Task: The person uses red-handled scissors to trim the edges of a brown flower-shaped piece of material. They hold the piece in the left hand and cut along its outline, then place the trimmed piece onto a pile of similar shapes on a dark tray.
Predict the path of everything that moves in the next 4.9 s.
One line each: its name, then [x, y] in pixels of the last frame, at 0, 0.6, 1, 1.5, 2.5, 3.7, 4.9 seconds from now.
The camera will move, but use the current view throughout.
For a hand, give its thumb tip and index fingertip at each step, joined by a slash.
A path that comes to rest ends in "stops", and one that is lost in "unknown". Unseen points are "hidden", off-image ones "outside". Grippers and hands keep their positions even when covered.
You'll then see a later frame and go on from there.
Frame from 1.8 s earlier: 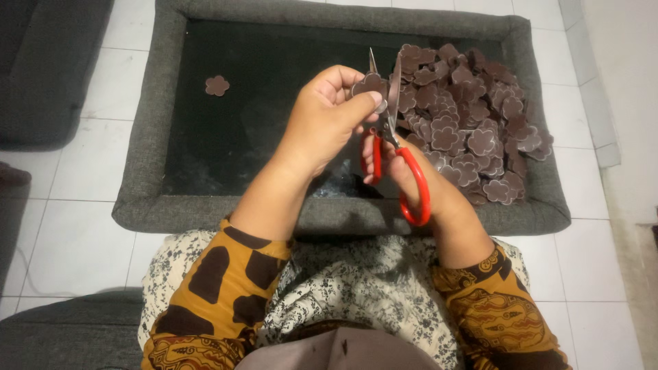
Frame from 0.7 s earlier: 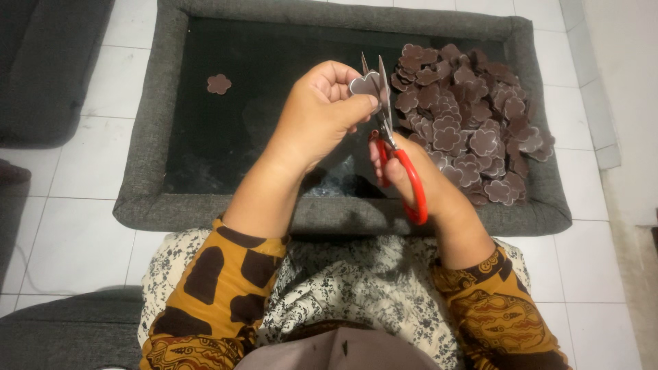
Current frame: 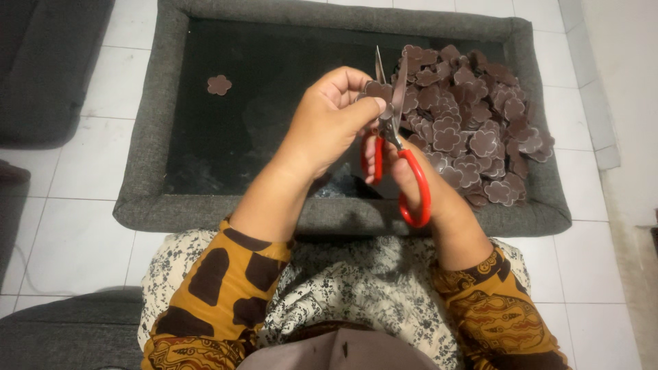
brown flower-shaped piece: [377, 99] [377, 107] [379, 112] [377, 111] [370, 109] [363, 104] [351, 96]
left hand: [378, 104]/[378, 95] [381, 105]/[377, 103] [382, 109]/[377, 104] [379, 106]/[374, 103] [372, 97]/[370, 98] [366, 92]/[369, 97] [360, 90]/[360, 94]
right hand: [404, 164]/[367, 156] [402, 164]/[367, 153] [397, 164]/[368, 156] [389, 160]/[372, 156] [390, 158]/[378, 162] [386, 153]/[377, 162] [379, 150]/[379, 164]

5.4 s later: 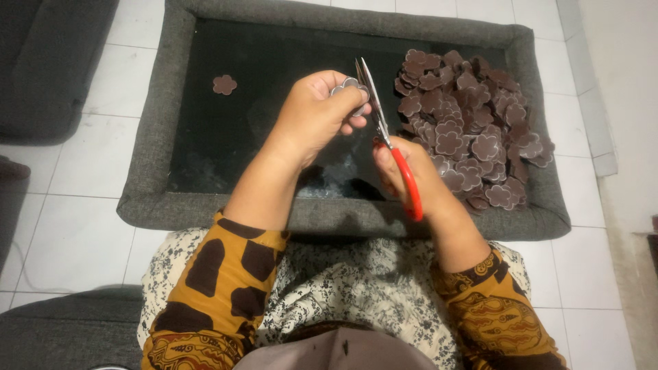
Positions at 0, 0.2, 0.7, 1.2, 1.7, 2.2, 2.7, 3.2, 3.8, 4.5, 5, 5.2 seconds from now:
left hand: [362, 92]/[365, 96] [366, 97]/[368, 100] [369, 96]/[369, 101] [365, 95]/[363, 93] [364, 96]/[364, 94] [364, 95]/[363, 92] [363, 91]/[363, 86] [366, 98]/[360, 88] [364, 98]/[359, 88] [364, 98]/[357, 88] [362, 97]/[356, 86] [366, 91]/[362, 79]

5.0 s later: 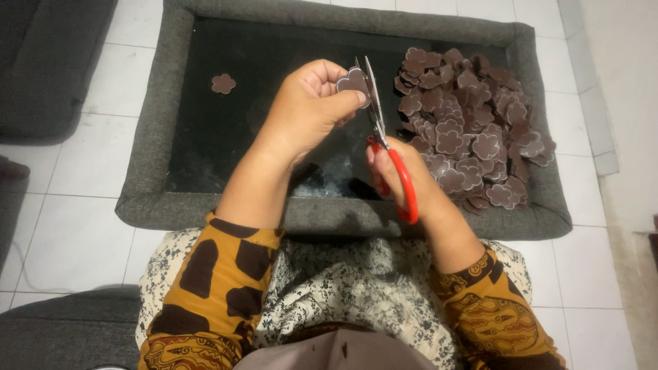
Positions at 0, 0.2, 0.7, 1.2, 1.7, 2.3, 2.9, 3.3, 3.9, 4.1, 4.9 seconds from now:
brown flower-shaped piece: [354, 86] [355, 85] [358, 88] [356, 87] [357, 87] [361, 91] [361, 89] [361, 89] [367, 96] [367, 98] [373, 112]
left hand: [361, 96]/[355, 85] [365, 90]/[361, 77] [367, 97]/[363, 82] [363, 95]/[359, 85] [362, 94]/[357, 83] [366, 98]/[359, 85] [364, 97]/[355, 84] [364, 95]/[358, 83] [371, 103]/[369, 98] [372, 104]/[369, 97] [376, 111]/[372, 106]
right hand: [379, 150]/[372, 165] [378, 153]/[371, 165] [380, 152]/[368, 162] [380, 150]/[370, 164] [377, 152]/[370, 164] [376, 157]/[368, 164] [378, 155]/[371, 164] [378, 156]/[370, 162] [380, 159]/[364, 158] [383, 159]/[362, 146] [388, 156]/[364, 149]

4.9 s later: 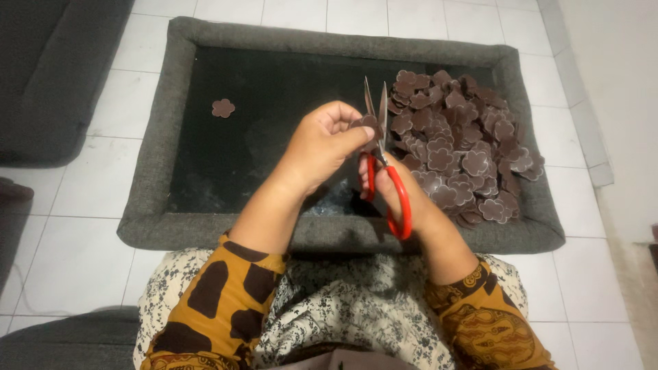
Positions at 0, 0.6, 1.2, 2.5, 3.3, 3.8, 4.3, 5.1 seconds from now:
brown flower-shaped piece: [365, 132] [367, 133] [361, 132] [360, 133] [356, 130] [358, 129] [356, 128] [346, 121]
left hand: [368, 131]/[364, 127] [366, 126]/[364, 122] [366, 126]/[363, 122] [359, 124]/[360, 115] [363, 123]/[355, 114] [365, 121]/[358, 112] [361, 122]/[354, 113] [354, 119]/[346, 104]
right hand: [380, 174]/[358, 167] [381, 176]/[358, 170] [381, 182]/[364, 181] [369, 175]/[358, 175] stops

